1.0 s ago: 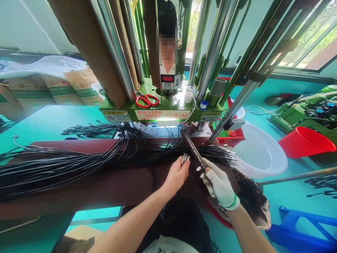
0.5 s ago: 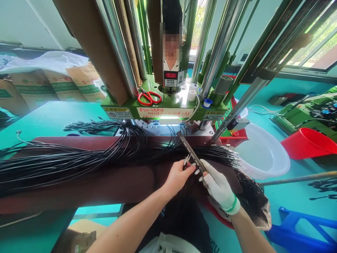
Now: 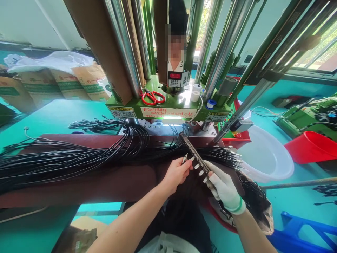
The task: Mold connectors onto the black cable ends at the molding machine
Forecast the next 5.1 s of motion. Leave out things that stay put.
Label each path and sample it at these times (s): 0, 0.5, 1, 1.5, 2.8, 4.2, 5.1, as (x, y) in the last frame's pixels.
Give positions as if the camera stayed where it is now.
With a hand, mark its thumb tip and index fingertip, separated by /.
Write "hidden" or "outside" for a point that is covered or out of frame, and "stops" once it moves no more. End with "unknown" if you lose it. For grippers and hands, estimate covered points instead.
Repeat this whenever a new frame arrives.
slotted metal connector holder bar: (203, 167) (200, 167) (200, 166) (199, 165) (200, 166) (210, 147) (189, 139)
bunch of black cables with metal plugs: (192, 170) (191, 171) (190, 174) (189, 173) (190, 177) (198, 156) (183, 150)
left hand: (193, 159)/(189, 168) (191, 159)/(189, 169) (189, 158)/(178, 172) (187, 158)/(176, 171) (167, 151)/(167, 159) (181, 161)/(183, 164) (168, 130)/(170, 132)
right hand: (210, 171)/(204, 161) (207, 174)/(202, 163) (212, 173)/(204, 164) (211, 172)/(203, 164) (211, 175)/(204, 164) (214, 148)/(212, 149) (200, 135)/(195, 135)

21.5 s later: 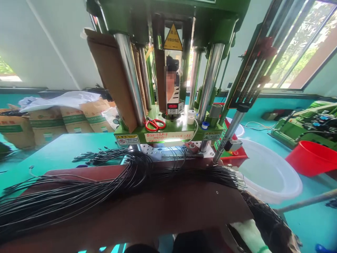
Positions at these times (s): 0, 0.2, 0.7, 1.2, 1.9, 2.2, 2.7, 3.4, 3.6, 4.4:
bunch of black cables with metal plugs: hidden hidden hidden hidden hidden (212, 168) (211, 169) (211, 187) (201, 210) (210, 214)

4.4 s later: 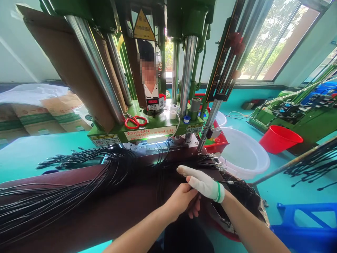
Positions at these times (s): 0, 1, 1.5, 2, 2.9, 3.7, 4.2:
bunch of black cables with metal plugs: (193, 197) (181, 178) (189, 181) (185, 177) (180, 172) (181, 175) (174, 173)
left hand: (202, 187)/(199, 198) (192, 177)/(187, 182) (196, 184)/(195, 186) (190, 175)/(192, 179) (188, 170)/(189, 175) (190, 176)/(187, 181) (180, 167)/(179, 174)
right hand: (188, 179)/(179, 168) (199, 177)/(201, 182) (202, 175)/(202, 184) (202, 176)/(197, 171) (201, 177)/(197, 169) (199, 180)/(194, 170) (201, 178)/(195, 170)

